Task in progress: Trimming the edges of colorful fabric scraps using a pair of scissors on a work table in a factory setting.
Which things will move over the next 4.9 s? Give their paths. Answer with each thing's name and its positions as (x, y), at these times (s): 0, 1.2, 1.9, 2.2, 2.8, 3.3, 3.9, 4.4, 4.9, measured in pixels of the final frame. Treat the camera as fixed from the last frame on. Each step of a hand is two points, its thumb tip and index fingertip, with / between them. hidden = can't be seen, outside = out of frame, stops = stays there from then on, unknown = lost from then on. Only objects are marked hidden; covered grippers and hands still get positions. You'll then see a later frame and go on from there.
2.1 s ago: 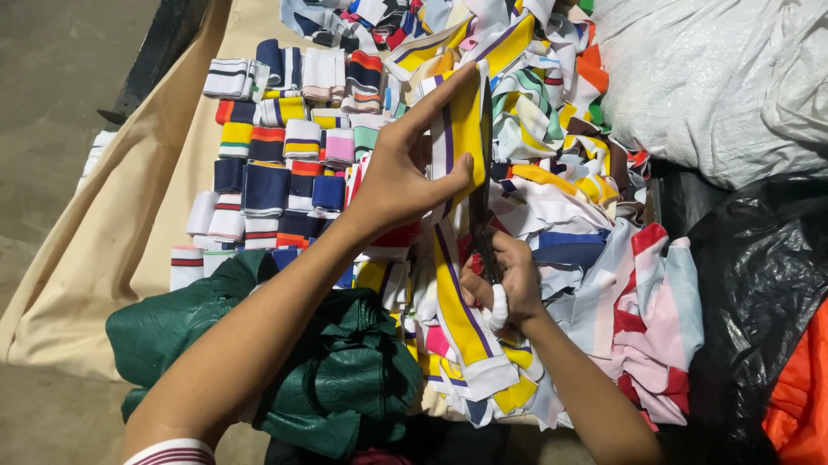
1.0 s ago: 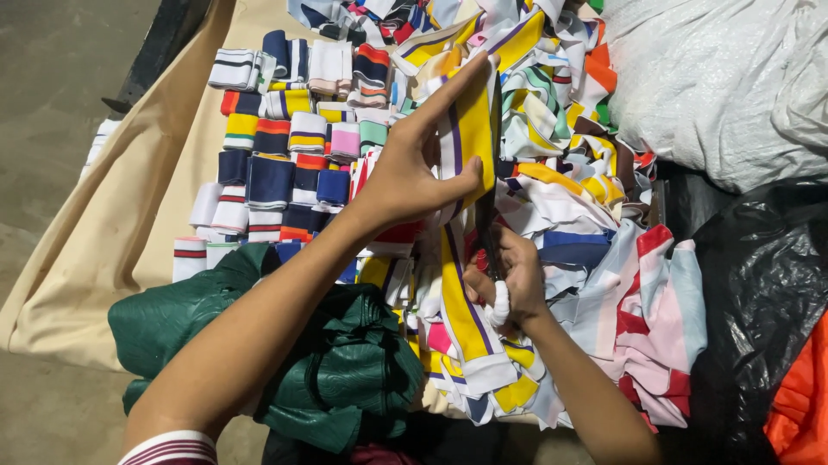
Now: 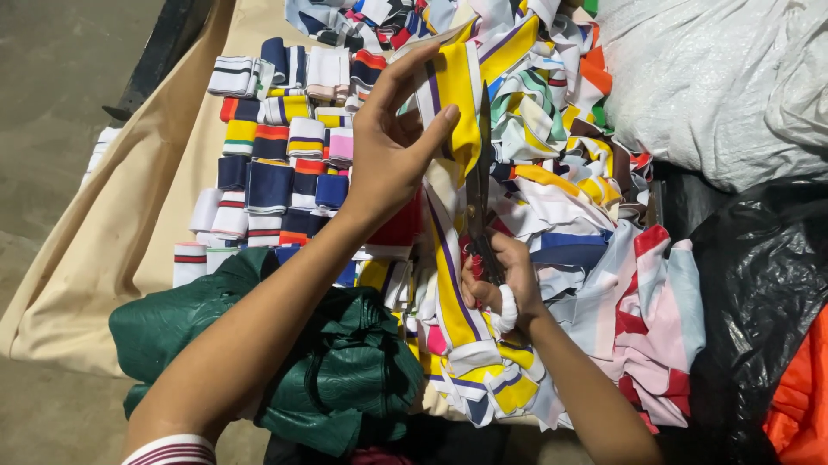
large black tailor's scissors: (477, 207) (546, 184) (567, 181) (518, 201) (606, 195) (578, 190) (586, 188) (594, 188) (612, 189)
yellow and white fabric strip with purple stripe: (454, 142) (392, 116) (483, 193) (432, 174) (483, 223) (493, 223) (498, 222) (488, 213) (486, 225)
left hand: (453, 110)/(438, 50) (327, 60)/(338, 22) (483, 149)/(498, 106) (405, 78)/(398, 34) (493, 148)/(441, 127) (512, 212)/(518, 176) (511, 202)/(516, 153) (508, 219)/(487, 137) (494, 219)/(480, 173)
right hand: (469, 287)/(470, 271) (551, 250)/(500, 225) (502, 234)/(512, 230) (489, 266)/(489, 256) (514, 251)/(519, 230) (497, 241)/(503, 234) (506, 235)/(522, 235) (518, 231)/(528, 227) (531, 218)/(540, 218)

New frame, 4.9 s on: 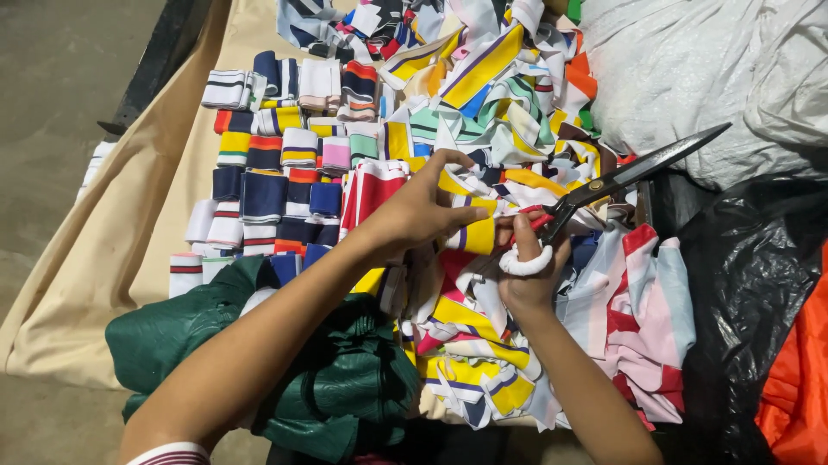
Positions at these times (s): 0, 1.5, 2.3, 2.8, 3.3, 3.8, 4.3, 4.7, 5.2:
large black tailor's scissors: (596, 187) (464, 211) (474, 211) (471, 208) (458, 214) (455, 214) (460, 215) stops
yellow and white fabric strip with purple stripe: (476, 226) (433, 110) (453, 128) (437, 141) (408, 108) (420, 116) (433, 139) stops
left hand: (482, 219)/(468, 175) (440, 127)/(423, 59) (463, 145)/(447, 87) (452, 131)/(425, 86) (410, 98)/(388, 69) (437, 120)/(416, 71) (457, 161)/(448, 73) (455, 170)/(446, 70) (459, 173)/(449, 69)
right hand: (520, 217)/(528, 218) (476, 295)/(458, 268) (467, 292)/(465, 265) (460, 291)/(461, 265) (456, 298)/(455, 274) (452, 292)/(456, 273) (464, 295)/(450, 262) (458, 291)/(458, 270) (458, 291)/(461, 272)

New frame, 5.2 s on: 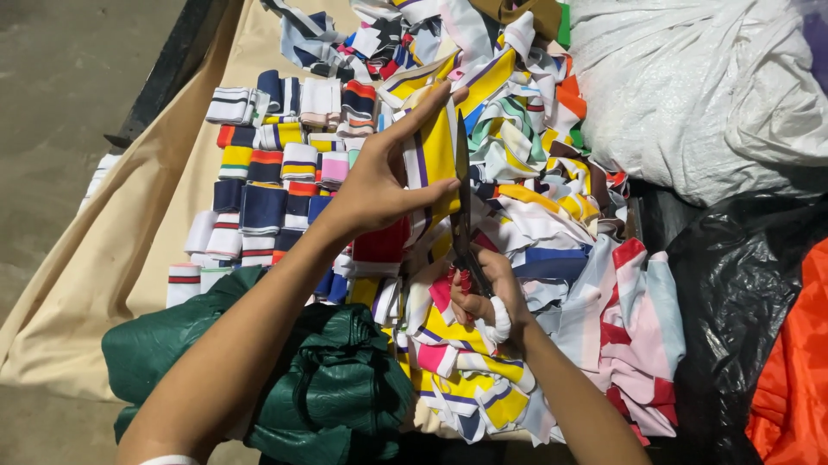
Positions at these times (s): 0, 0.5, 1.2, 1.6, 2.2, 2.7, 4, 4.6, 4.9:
yellow and white fabric strip with purple stripe: (433, 152) (435, 153) (436, 151) (438, 141) (441, 152) (442, 153) (445, 156) (434, 131) (431, 144)
left hand: (456, 182)/(447, 84) (459, 182)/(447, 82) (461, 174)/(451, 82) (452, 159)/(444, 87) (454, 178)/(448, 91) (457, 180)/(450, 93) (463, 191)/(455, 94) (447, 149)/(436, 79) (448, 160)/(436, 81)

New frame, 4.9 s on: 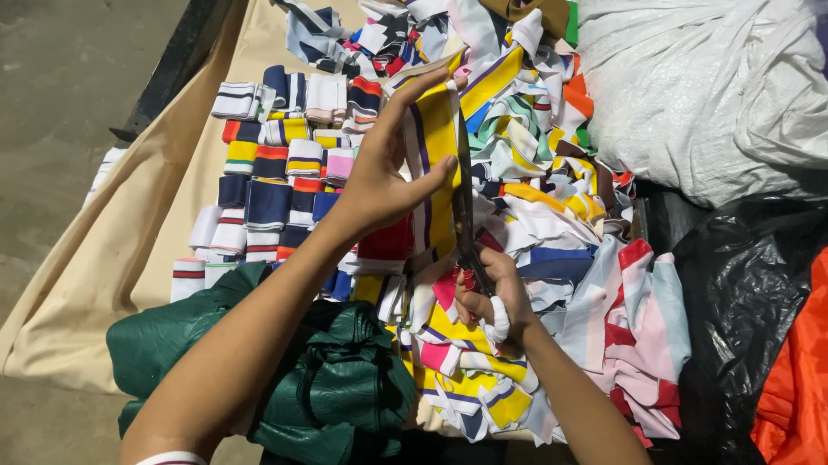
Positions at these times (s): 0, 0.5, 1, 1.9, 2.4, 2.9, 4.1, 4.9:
yellow and white fabric strip with purple stripe: (436, 142) (438, 149) (448, 138) (448, 140) (453, 142) (453, 142) (456, 143) (460, 145)
left hand: (453, 158)/(442, 79) (457, 167)/(451, 83) (458, 150)/(448, 89) (461, 160)/(452, 91) (462, 161)/(455, 98) (463, 164)/(456, 98) (465, 164)/(459, 98) (469, 170)/(460, 98)

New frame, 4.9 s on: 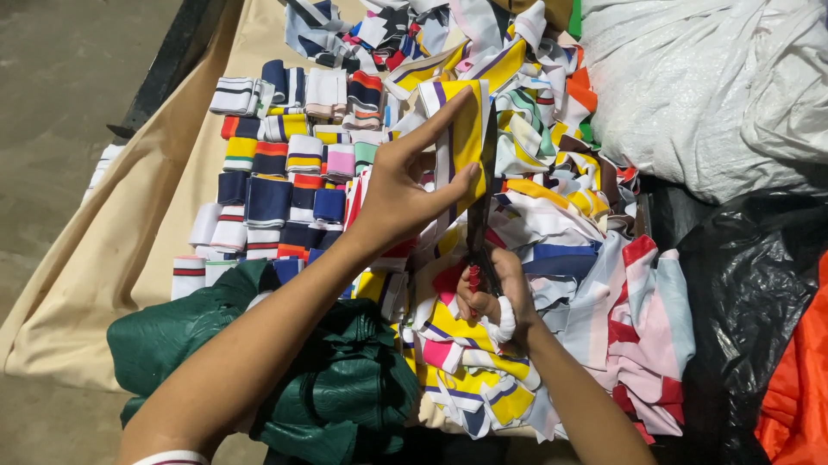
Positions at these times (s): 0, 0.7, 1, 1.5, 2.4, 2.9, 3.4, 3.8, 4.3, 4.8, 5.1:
right hand: (471, 298)/(469, 276) (472, 298)/(471, 278) (464, 292)/(469, 280) (475, 296)/(468, 277) (467, 298)/(470, 277) (462, 289)/(468, 282) (460, 292)/(465, 280) (459, 294)/(466, 285) (456, 284)/(467, 281) stops

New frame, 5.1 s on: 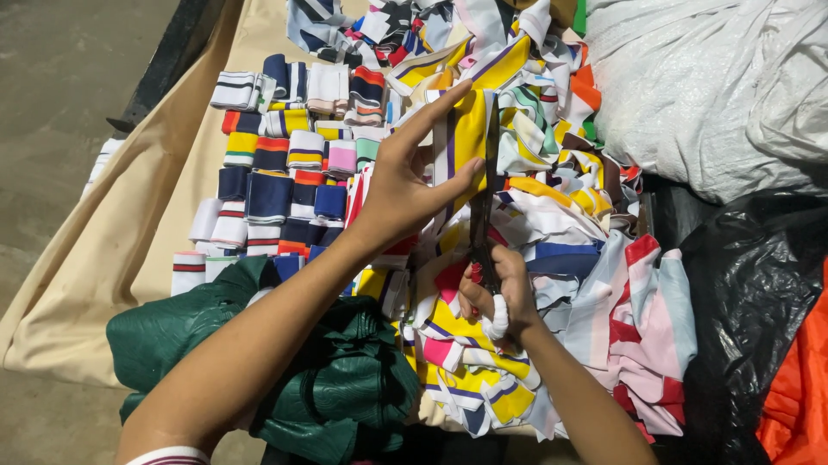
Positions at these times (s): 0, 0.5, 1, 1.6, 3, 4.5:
yellow and white fabric strip with purple stripe: (466, 137) (467, 138) (467, 139) (470, 140) (472, 144) (478, 151)
left hand: (480, 161)/(467, 86) (483, 163)/(467, 86) (482, 164)/(468, 87) (487, 175)/(470, 92) (485, 177)/(471, 92) (491, 189)/(482, 103)
right hand: (461, 283)/(470, 278) (466, 291)/(470, 279) (462, 288)/(471, 279) (465, 289)/(472, 278) (466, 289)/(471, 272) (467, 287)/(467, 260)

